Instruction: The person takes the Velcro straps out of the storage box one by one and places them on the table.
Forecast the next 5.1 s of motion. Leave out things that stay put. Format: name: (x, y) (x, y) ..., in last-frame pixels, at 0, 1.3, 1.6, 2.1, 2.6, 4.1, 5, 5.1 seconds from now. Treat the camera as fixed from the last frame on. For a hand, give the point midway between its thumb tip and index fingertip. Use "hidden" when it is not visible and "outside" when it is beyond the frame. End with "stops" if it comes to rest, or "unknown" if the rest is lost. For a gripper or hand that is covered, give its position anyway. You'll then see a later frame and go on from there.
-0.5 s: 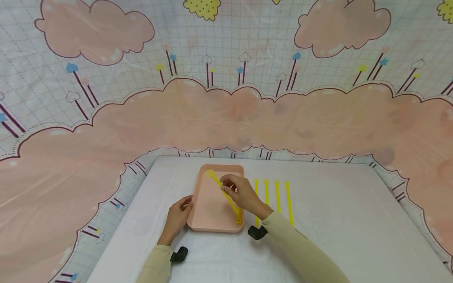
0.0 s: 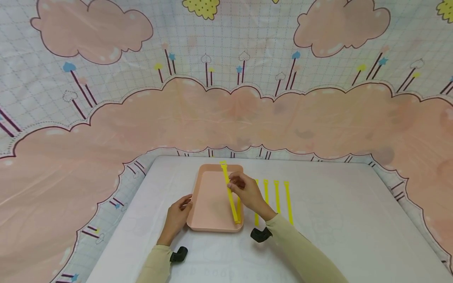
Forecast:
yellow Velcro strap: (230, 193) (260, 194) (267, 196) (280, 198) (294, 202) (300, 204) stops
right hand: (224, 181) (255, 182) (262, 185) (275, 187) (289, 190) (296, 193) (291, 192) (288, 192)

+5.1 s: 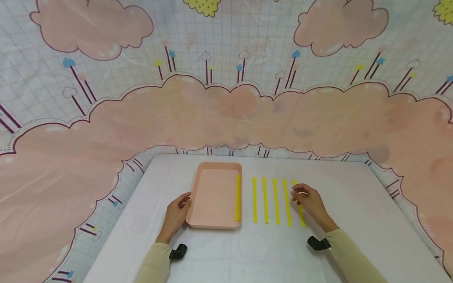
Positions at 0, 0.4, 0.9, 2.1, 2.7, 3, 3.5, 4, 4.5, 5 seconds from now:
right hand: (286, 190) (277, 193) (265, 192) (238, 185) (226, 189) (223, 193) (222, 197) (222, 198) stops

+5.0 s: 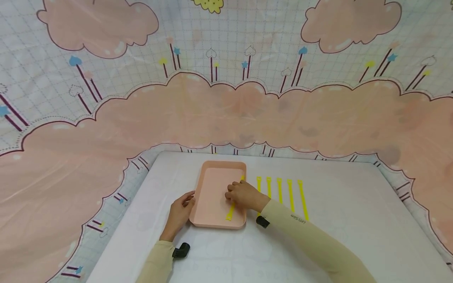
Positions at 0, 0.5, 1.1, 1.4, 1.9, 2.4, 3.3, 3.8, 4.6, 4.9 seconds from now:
yellow Velcro strap: (236, 198) (235, 198) (229, 199) (225, 198) (225, 196) (228, 192) (243, 191) (257, 190) (281, 191) (289, 190)
right hand: (226, 200) (226, 199) (222, 199) (220, 197) (221, 193) (223, 189) (238, 182) (252, 180) (276, 180) (284, 180)

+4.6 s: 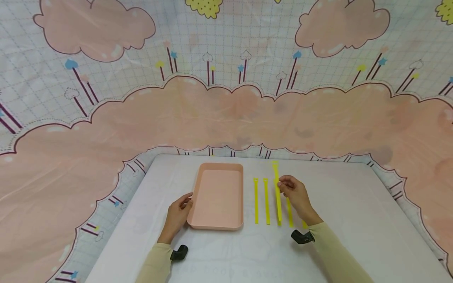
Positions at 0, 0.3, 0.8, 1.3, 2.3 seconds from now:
yellow Velcro strap: (277, 192) (286, 191) (295, 193) (306, 197) (312, 200)
right hand: (273, 182) (281, 182) (290, 184) (301, 186) (306, 192)

